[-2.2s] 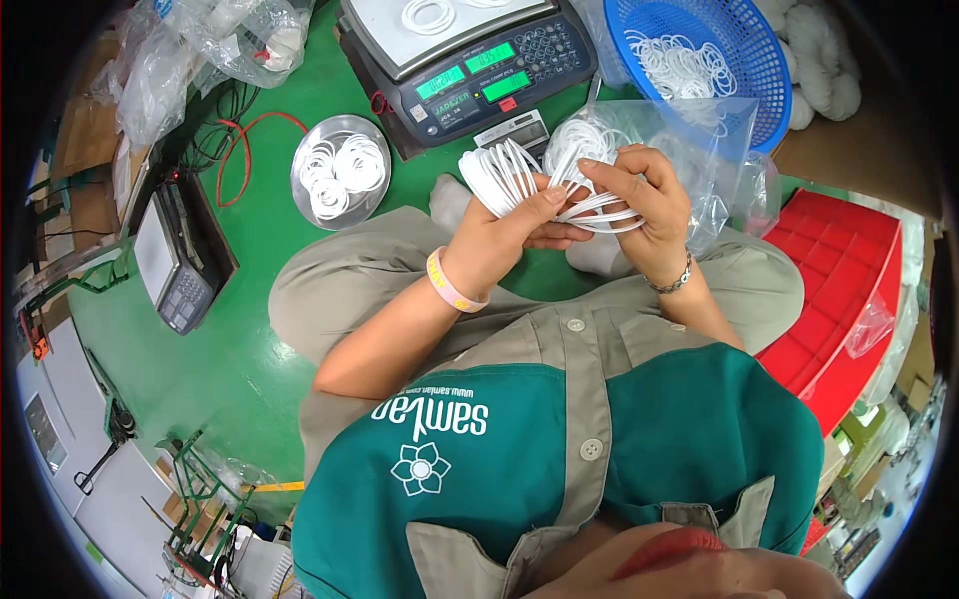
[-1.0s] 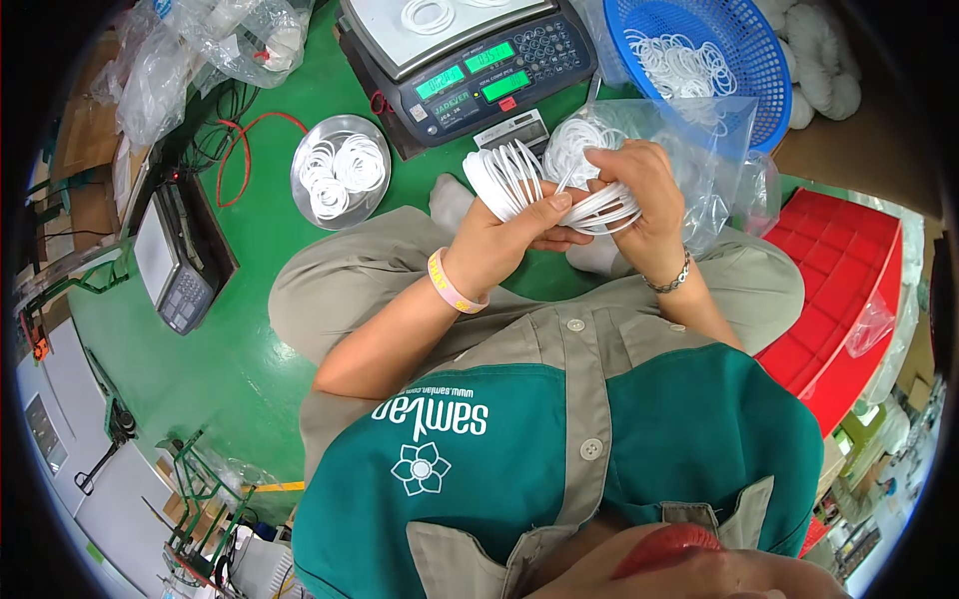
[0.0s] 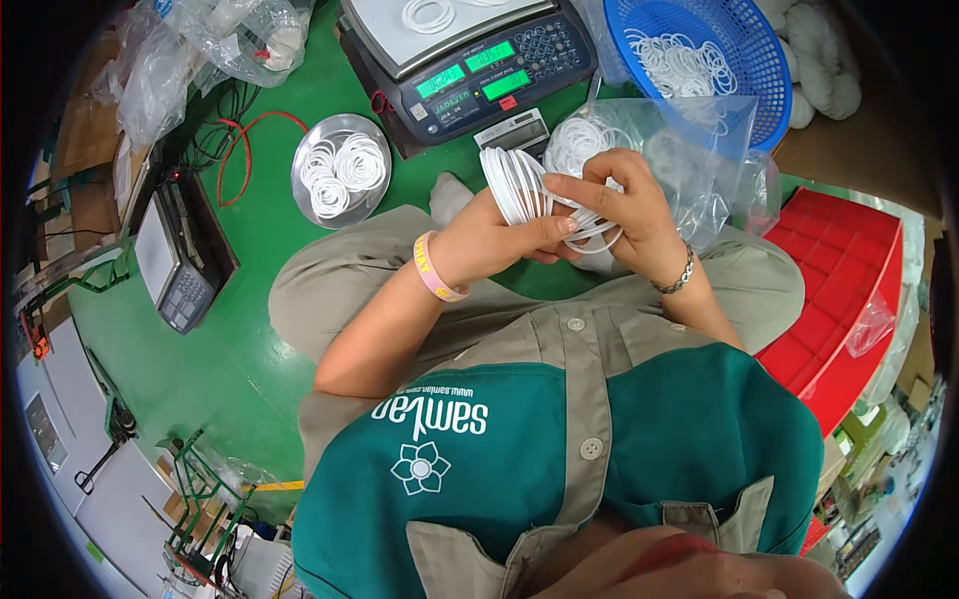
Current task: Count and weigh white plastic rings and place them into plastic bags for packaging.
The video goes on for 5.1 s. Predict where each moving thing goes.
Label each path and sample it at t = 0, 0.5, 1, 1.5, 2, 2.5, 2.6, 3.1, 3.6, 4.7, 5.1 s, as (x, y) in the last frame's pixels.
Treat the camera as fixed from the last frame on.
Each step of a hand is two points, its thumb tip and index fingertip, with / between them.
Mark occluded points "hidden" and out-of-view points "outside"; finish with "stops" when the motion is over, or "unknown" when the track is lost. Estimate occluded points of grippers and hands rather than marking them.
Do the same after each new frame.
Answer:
large bundle of white rings: (515, 186) (523, 192) (523, 193) (506, 187) (386, 196) (369, 192) (366, 193) (376, 214) (553, 261) (489, 249) (498, 218)
small bundle of white rings: (590, 226) (590, 233) (589, 233) (588, 224) (509, 6) (398, 4) (402, 2) outside stops
single white ring: hidden hidden hidden hidden hidden hidden hidden hidden (593, 285) (515, 250) (547, 221)
left hand: (570, 222)/(576, 208) (574, 230)/(579, 222) (573, 236)/(577, 230) (550, 205)/(571, 214) (411, 188)/(471, 187) (397, 189)/(444, 169) (397, 189)/(439, 167) (419, 223)/(459, 199) (565, 318)/(585, 329) (529, 300)/(547, 306) (531, 269)/(562, 267)
right hand: (595, 208)/(552, 184) (590, 212)/(560, 194) (593, 211)/(558, 193) (602, 205)/(583, 187) outside outside outside outside (569, 259)/(544, 236) (551, 264)/(509, 205) (551, 207)/(548, 191)

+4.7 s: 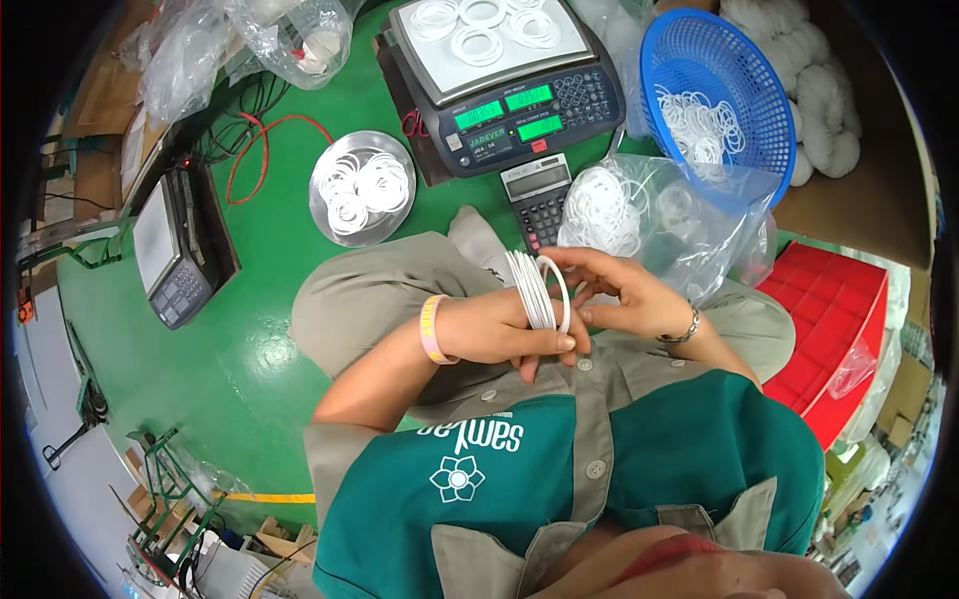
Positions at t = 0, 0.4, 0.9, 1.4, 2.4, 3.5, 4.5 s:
large bundle of white rings: (532, 291) (543, 261) (550, 243) (737, 275) (636, 236) hidden hidden
single white ring: (554, 294) (585, 269) (592, 264) (818, 345) (815, 286) (888, 334) (887, 401)
clear plastic bag filled with white rings: (662, 217) (662, 217) (662, 217) (662, 217) (653, 251) (691, 264) (671, 290)
clear plastic bag: (759, 251) (759, 251) (759, 251) (759, 251) (759, 251) (826, 268) (780, 254)
left hand: (568, 342)/(580, 348) (571, 313)/(594, 313) (557, 281)/(584, 277) (730, 324)/(730, 322) (604, 279)/(603, 275) (665, 295)/(678, 250) outside
right hand: (583, 309)/(551, 250) (590, 256)/(589, 241) (618, 253)/(609, 229) (851, 315)/(818, 319) (824, 250)/(819, 246) (899, 282)/(898, 263) (922, 352)/(924, 315)

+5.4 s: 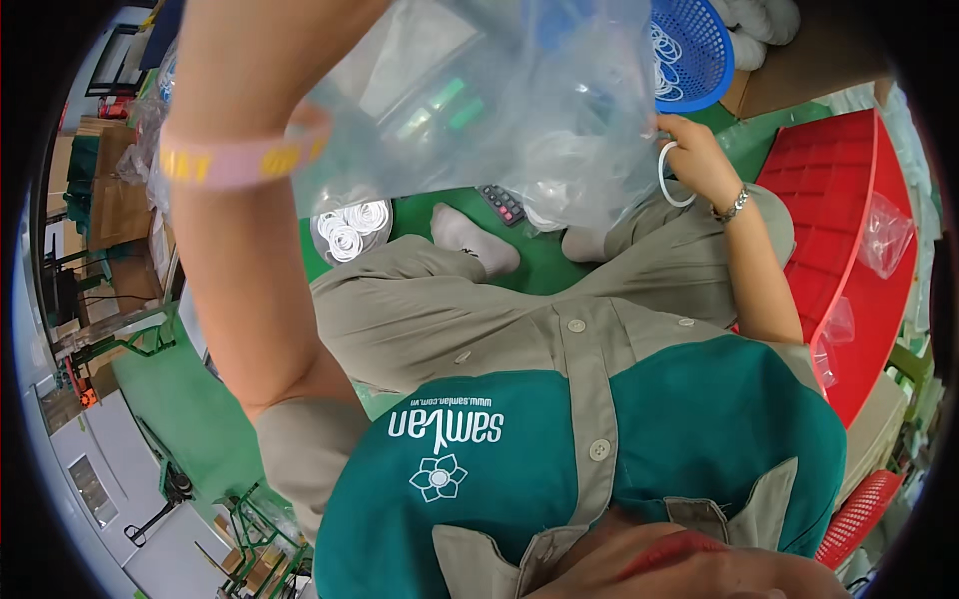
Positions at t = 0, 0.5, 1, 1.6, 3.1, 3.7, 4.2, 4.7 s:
single white ring: (677, 174) (690, 151) (571, 44) (575, 185) (516, 241) stops
clear plastic bag: (479, 105) (452, 111) (381, 177) (418, 265) (399, 251) (377, 256) (371, 264) (367, 264)
right hand: (666, 147)/(648, 130) (667, 116)/(656, 104) (523, 59)/(520, 60) (436, 239)/(437, 230) (366, 200)/(348, 187) (381, 187)/(376, 184) (368, 199)/(368, 190) (367, 217)/(349, 209)

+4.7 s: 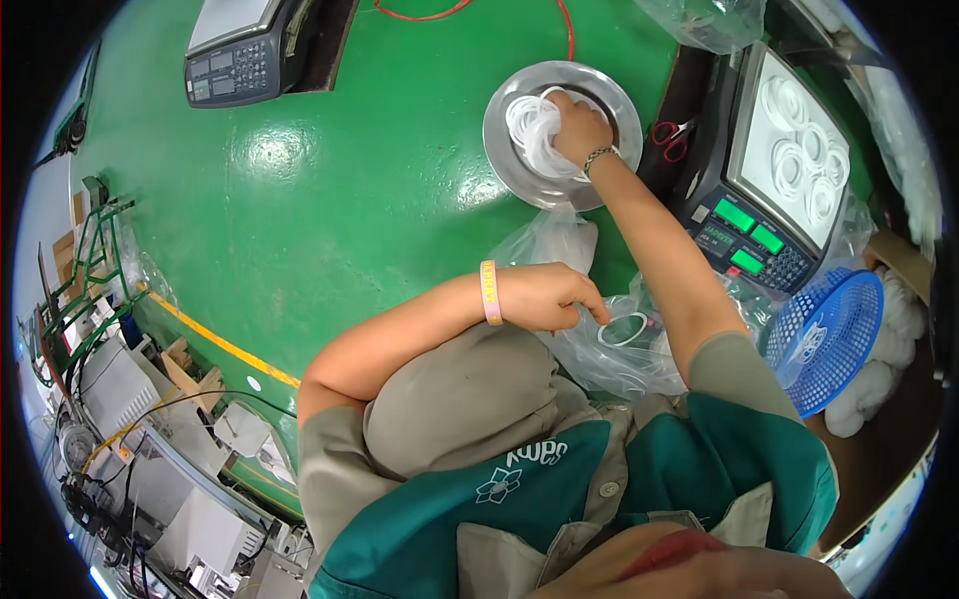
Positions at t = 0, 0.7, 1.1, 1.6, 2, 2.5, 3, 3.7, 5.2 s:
single white ring: (622, 328) (587, 260) hidden hidden hidden hidden hidden hidden hidden
clear plastic bag: (602, 322) (598, 284) (504, 248) (560, 262) (544, 253) (552, 256) (549, 255) (552, 259) (577, 289)
pile of white rings: (548, 132) (617, 93) (611, 265) (598, 259) (569, 237) (569, 237) (569, 237) (569, 237) (587, 270)
pair of white rings: hidden (542, 166) (542, 166) (542, 166) (538, 145) (559, 148) (553, 157) (562, 160) hidden
left hand: (565, 316)/(600, 324) (539, 271)/(575, 242) (565, 289)/(606, 208) (587, 334)/(641, 282) (563, 340)/(580, 331) (561, 335)/(575, 324) (559, 337)/(572, 325) (565, 338)/(575, 326) (521, 268)/(562, 248)
right hand: (561, 135)/(556, 101) (638, 78)/(624, 57) (614, 241)/(604, 208) (645, 276)/(644, 253) (550, 127)/(546, 123) (582, 136)/(580, 126) (570, 145)/(572, 134) (580, 149)/(585, 140) (634, 276)/(646, 263)

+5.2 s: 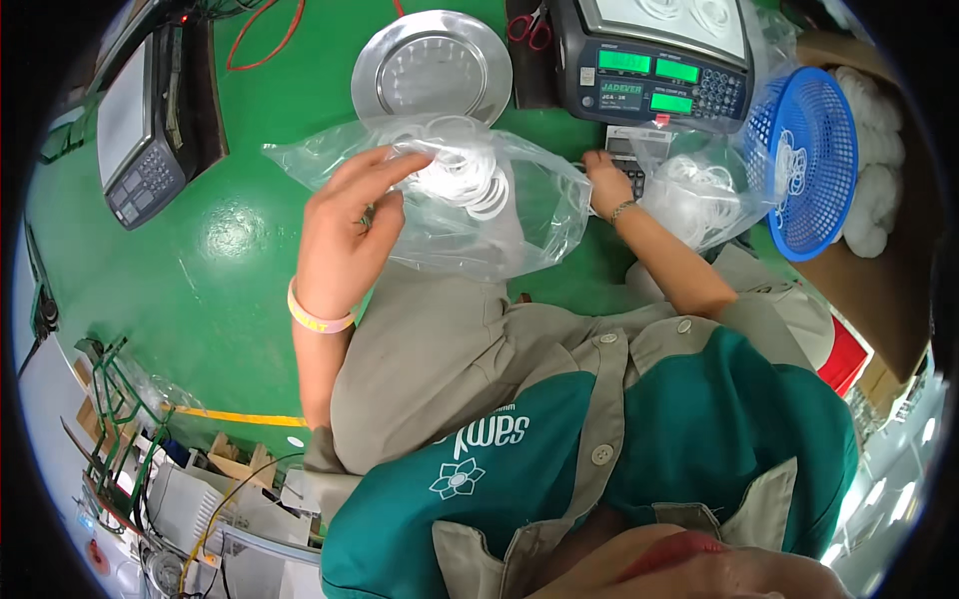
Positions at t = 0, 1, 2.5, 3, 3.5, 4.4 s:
clear plastic bag: (457, 195) (679, 180) (647, 148) (651, 150) (650, 147) (547, 119)
pile of white rings: (457, 172) (649, 174) (628, 123) (628, 125) (622, 129) (564, 130)
stack of white rings: (715, 12) (715, 12) outside outside (807, 66) hidden
single white ring: hidden hidden hidden hidden (665, 74) (637, 94)
left hand: (392, 203)/(418, 164) (556, 199)/(620, 93) (519, 169)/(557, 65) (527, 168)/(566, 64) (525, 163)/(554, 53) (407, 136)/(397, 48)
right hand: (577, 176)/(582, 159) (733, 76)/(737, 78) outside outside (747, 25)/(721, 7) (630, 125)/(640, 108)

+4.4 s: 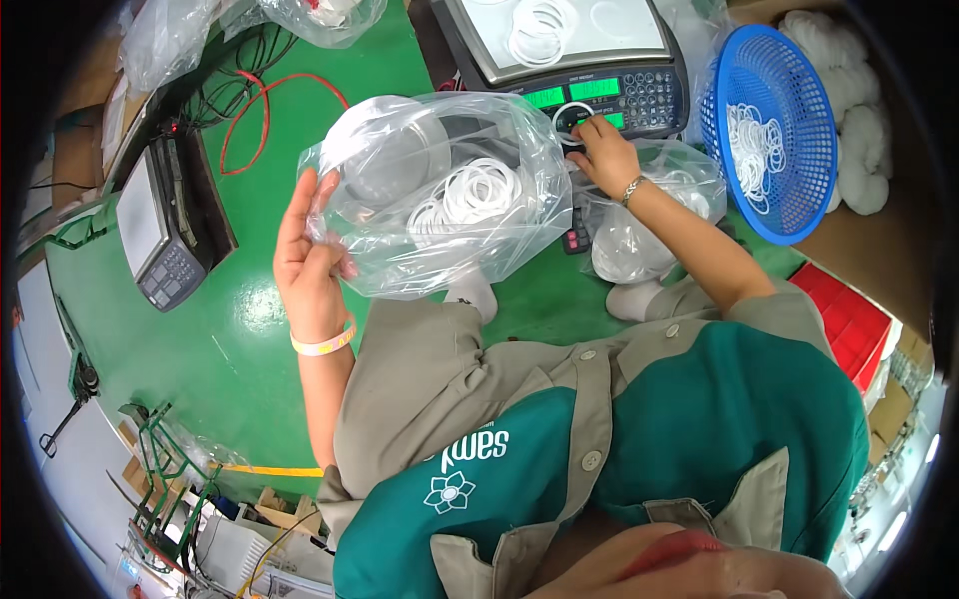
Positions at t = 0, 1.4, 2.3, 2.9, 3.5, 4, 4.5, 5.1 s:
small bundle of white rings: outside outside outside outside outside outside outside (580, 35)
stack of white rings: (539, 31) (539, 31) (539, 31) (542, 27) outside outside outside (577, 34)
single white ring: (572, 123) (591, 144) (638, 35) hidden hidden hidden hidden hidden
left hand: (335, 243)/(314, 173) (340, 248)/(321, 171) (342, 246)/(323, 171) (337, 250)/(322, 176) (338, 248)/(323, 177) (339, 246)/(326, 175) (342, 249)/(329, 176) (361, 248)/(355, 164)
right hand: (574, 156)/(578, 136) (589, 125)/(592, 113) (631, 12)/(628, 5) (553, 27)/outside outside outside outside (592, 22)/(585, 8)

